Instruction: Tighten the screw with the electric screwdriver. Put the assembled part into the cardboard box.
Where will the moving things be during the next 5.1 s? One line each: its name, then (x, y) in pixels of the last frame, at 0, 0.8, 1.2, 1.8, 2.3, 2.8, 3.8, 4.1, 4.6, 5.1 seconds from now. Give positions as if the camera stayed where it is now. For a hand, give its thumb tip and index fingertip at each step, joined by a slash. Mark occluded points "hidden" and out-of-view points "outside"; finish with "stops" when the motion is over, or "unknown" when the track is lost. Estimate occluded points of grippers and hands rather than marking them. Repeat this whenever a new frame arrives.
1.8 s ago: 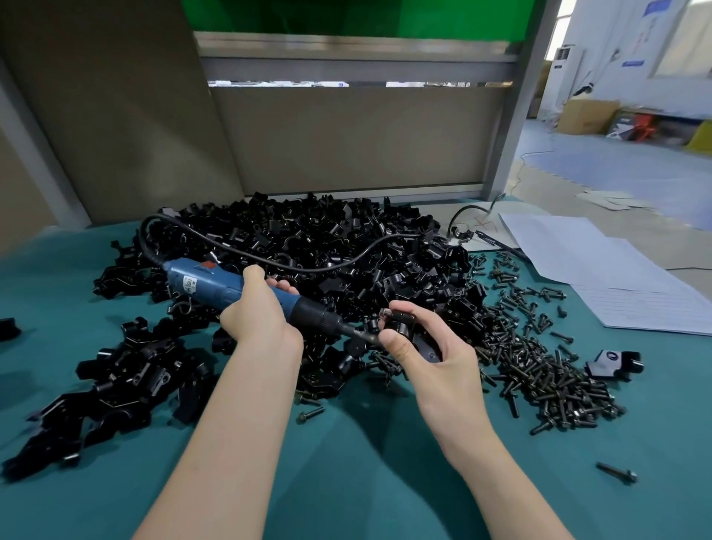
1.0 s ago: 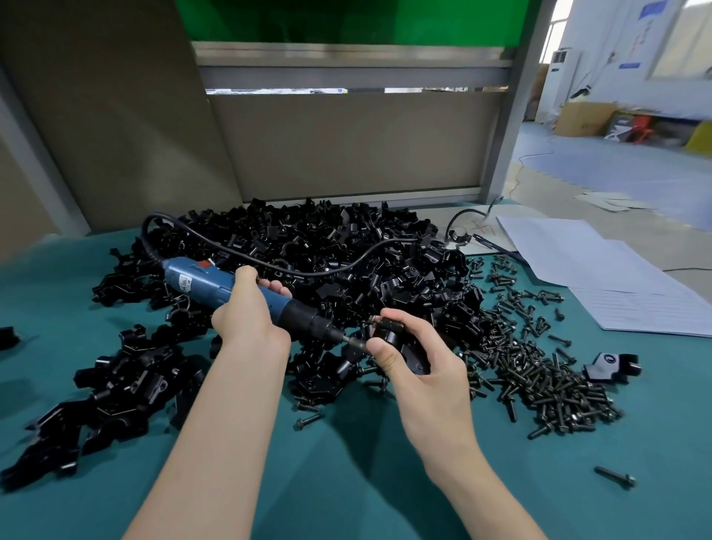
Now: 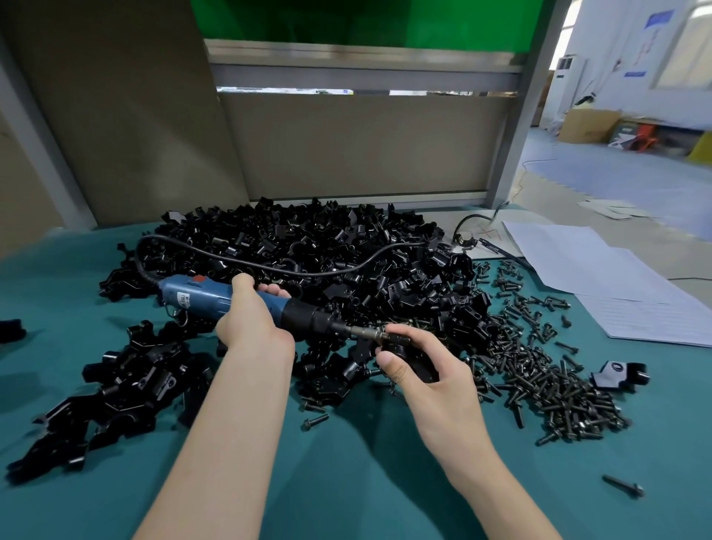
blue electric screwdriver: (250, 306) (250, 311) (253, 308) (254, 309) (257, 307) (259, 312) (249, 332) stops
assembled black clamp: (412, 356) (412, 355) (411, 357) (411, 356) (414, 357) (415, 357) (429, 353) (499, 421) outside hidden
left hand: (261, 279)/(258, 288) (261, 282)/(257, 291) (265, 281)/(261, 290) (266, 282)/(262, 290) (270, 283)/(267, 290) (271, 289)/(265, 295) (348, 249)/(359, 240) (507, 414)/(500, 402) outside (434, 466)/(420, 410)
right hand: (381, 351)/(386, 327) (383, 350)/(387, 326) (378, 350)/(386, 328) (381, 352)/(386, 330) (384, 350)/(388, 326) (380, 353)/(388, 329) (459, 320)/(426, 317) (516, 386)/(486, 371) outside (650, 511)/(611, 466)

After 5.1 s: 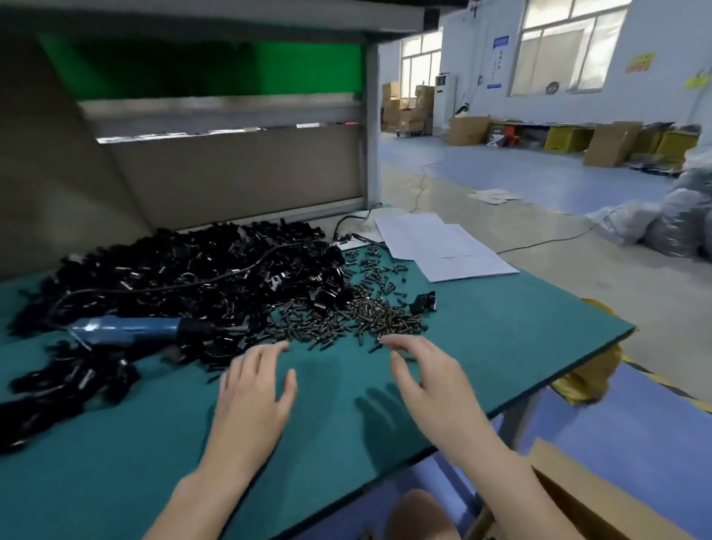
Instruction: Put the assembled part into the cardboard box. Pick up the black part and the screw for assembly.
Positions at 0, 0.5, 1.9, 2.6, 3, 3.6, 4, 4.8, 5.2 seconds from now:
black clamp bracket: hidden hidden (298, 292) (311, 296) (304, 298) (283, 305) (243, 316) (250, 313) (285, 303)
black clamp half: hidden hidden hidden hidden (242, 340) (245, 346) (200, 325) (233, 319) (276, 306)
left hand: (292, 372)/(284, 343) (228, 351)/(206, 334) (219, 351)/(206, 339) (233, 357)/(232, 336) (231, 351)/(240, 349) (240, 346)/(249, 342) (209, 316)/(212, 297) (241, 321)/(241, 307) (247, 331)/(249, 308)
right hand: (392, 351)/(378, 337) (238, 345)/(238, 326) (291, 297)/(292, 277) (305, 290)/(303, 278) (298, 292)/(295, 278) (282, 296)/(277, 285) (232, 313)/(229, 300) (240, 312)/(237, 300) (286, 291)/(278, 290)

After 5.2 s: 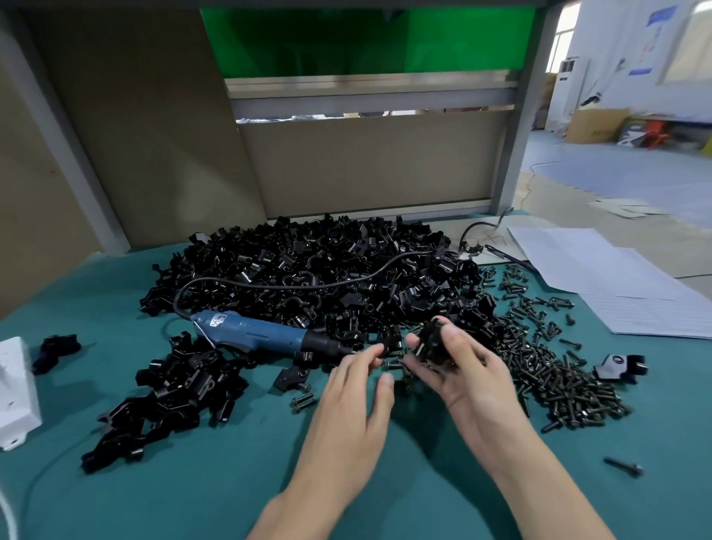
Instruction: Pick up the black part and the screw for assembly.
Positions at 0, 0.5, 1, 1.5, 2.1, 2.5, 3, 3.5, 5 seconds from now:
black clamp bracket: (436, 343) (474, 349) (443, 355) (437, 358) (454, 350) (438, 357) (418, 374) (412, 384) (409, 390)
black clamp half: (425, 346) (461, 350) (432, 356) (425, 359) (443, 351) (426, 358) (404, 376) (396, 388) (390, 392)
dark metal screw: hidden hidden (431, 427) (431, 427) (431, 427) (405, 372) (395, 363) (391, 372) (379, 380)
left hand: (390, 376)/(388, 342) (395, 385)/(415, 357) (390, 366)/(404, 357) (362, 355)/(369, 343) (454, 440)/(432, 413) (388, 369)/(396, 356) (382, 363)/(384, 352) (385, 358)/(386, 383) (366, 350)/(383, 412)
right hand: (443, 331)/(423, 322) (479, 332)/(453, 330) (448, 338)/(430, 334) (441, 340)/(422, 334) (459, 331)/(440, 330) (442, 338)/(421, 335) (409, 359)/(397, 347) (396, 374)/(385, 361) (386, 389)/(375, 369)

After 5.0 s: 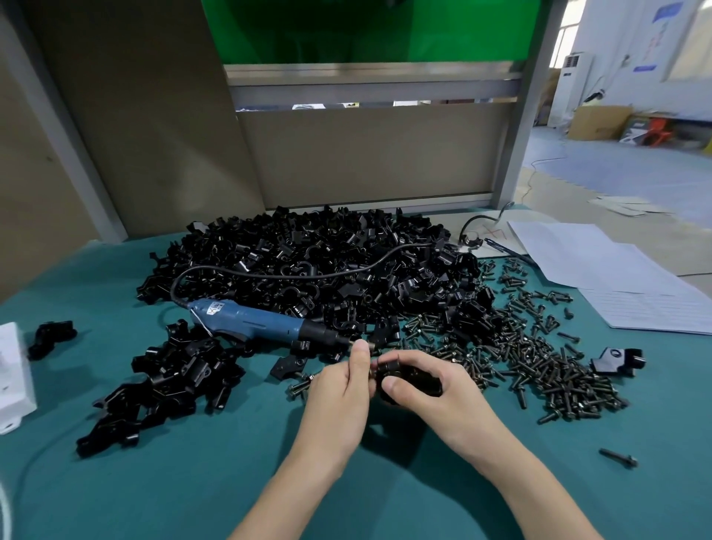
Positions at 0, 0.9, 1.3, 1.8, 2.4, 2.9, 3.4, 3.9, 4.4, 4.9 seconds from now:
black clamp bracket: (406, 380) (427, 352) (485, 329) (487, 331) (437, 347) (421, 356) (420, 359) stops
black clamp half: (387, 381) (412, 354) (473, 331) (474, 331) (424, 348) (409, 357) (408, 361) stops
dark metal screw: (376, 365) (428, 332) hidden hidden hidden hidden hidden hidden hidden hidden
left hand: (363, 339)/(379, 400) (366, 332)/(364, 352) (411, 319)/(427, 317) (402, 326)/(408, 323) (384, 352)/(388, 338) (394, 361)/(400, 355) (403, 369)/(404, 362) (402, 369)/(401, 370) (402, 362)/(404, 369) (402, 370)/(406, 370)
right hand: (383, 378)/(373, 358) (421, 345)/(407, 331) (492, 320)/(472, 309) (491, 318)/(470, 309) (439, 334)/(412, 328) (417, 343)/(397, 339) (408, 347)/(394, 339) (408, 347)/(394, 342) (412, 349)/(403, 329) (408, 350)/(404, 332)

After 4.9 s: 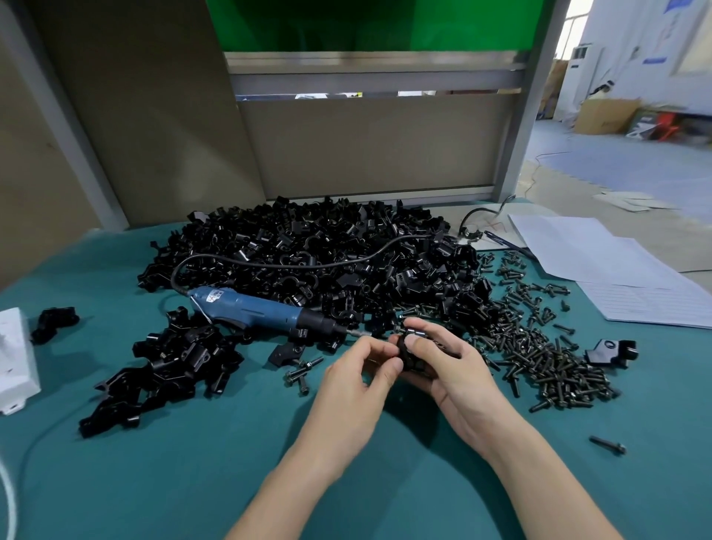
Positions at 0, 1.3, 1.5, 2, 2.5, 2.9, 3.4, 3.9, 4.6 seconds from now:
left hand: (397, 358)/(401, 358) (408, 377)/(398, 370) (402, 355)/(395, 372) (409, 367)/(398, 360) (404, 367)/(402, 370) (408, 364)/(404, 354) (401, 370)/(403, 372) (402, 361)/(399, 368) (404, 365)/(404, 366)

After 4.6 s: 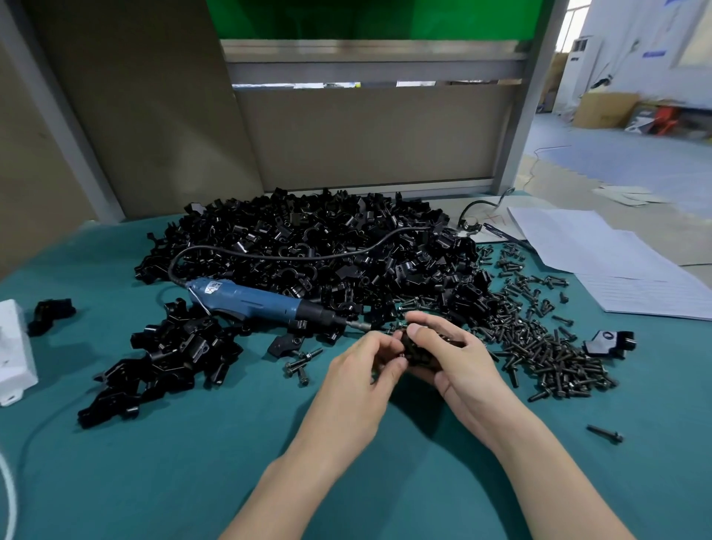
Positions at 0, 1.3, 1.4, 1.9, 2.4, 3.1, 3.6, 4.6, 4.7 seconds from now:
black clamp bracket: (423, 347) (423, 347) (423, 346) (423, 345) (423, 346) (431, 339) (439, 333) (418, 347) (419, 347)
black clamp half: (411, 349) (410, 346) (411, 343) (411, 344) (410, 345) (419, 339) (425, 333) (406, 346) (406, 346)
left hand: (403, 356)/(404, 356) (403, 350)/(403, 356) (403, 356)/(407, 353) (403, 356)/(406, 355) (404, 354)/(403, 363) (386, 343)/(392, 334) (390, 335)/(395, 334) (398, 355)/(397, 363) (395, 362)/(404, 363)
right hand: (409, 329)/(402, 314) (420, 313)/(398, 315) (421, 310)/(400, 314) (421, 314)/(400, 313) (417, 317)/(400, 316) (430, 310)/(411, 310) (433, 306)/(421, 302) (411, 327)/(396, 316) (408, 329)/(395, 315)

